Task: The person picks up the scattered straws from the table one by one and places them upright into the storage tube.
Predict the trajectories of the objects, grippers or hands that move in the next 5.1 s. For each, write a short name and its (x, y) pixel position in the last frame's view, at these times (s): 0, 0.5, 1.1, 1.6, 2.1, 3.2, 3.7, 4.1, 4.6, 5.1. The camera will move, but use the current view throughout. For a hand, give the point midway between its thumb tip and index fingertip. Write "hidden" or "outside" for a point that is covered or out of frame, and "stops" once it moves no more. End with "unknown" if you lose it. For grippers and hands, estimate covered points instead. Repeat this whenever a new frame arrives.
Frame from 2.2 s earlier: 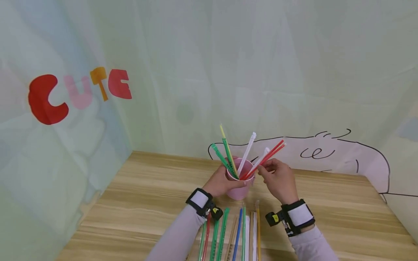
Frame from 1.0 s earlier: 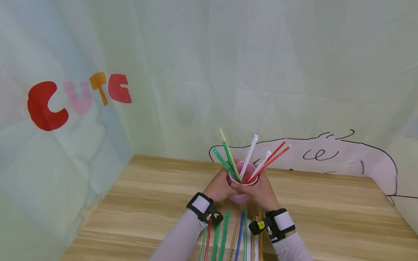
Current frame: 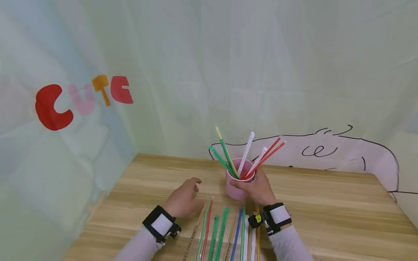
brown paper-wrapped straw: (194, 232) (190, 238) (185, 223) (200, 162) (214, 159) (223, 163) stops
left hand: (195, 190) (190, 217) (184, 193) (182, 152) (199, 151) (229, 169) (237, 169) stops
right hand: (227, 171) (228, 172) (228, 171) (228, 171) (227, 172) (233, 171) (233, 171) (233, 172) (246, 191) (251, 236)

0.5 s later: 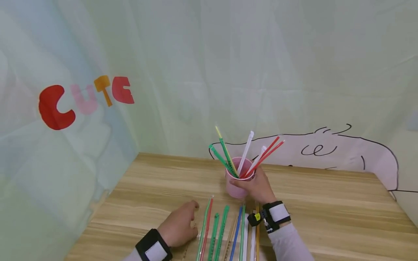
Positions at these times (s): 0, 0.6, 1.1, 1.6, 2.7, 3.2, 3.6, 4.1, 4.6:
brown paper-wrapped straw: (190, 236) (185, 221) (200, 160) (213, 158) (222, 163) stops
left hand: (190, 215) (184, 191) (182, 151) (199, 150) (228, 168) (237, 168) stops
right hand: (227, 171) (227, 170) (227, 170) (227, 171) (232, 170) (233, 170) (232, 171) (246, 189) (250, 234)

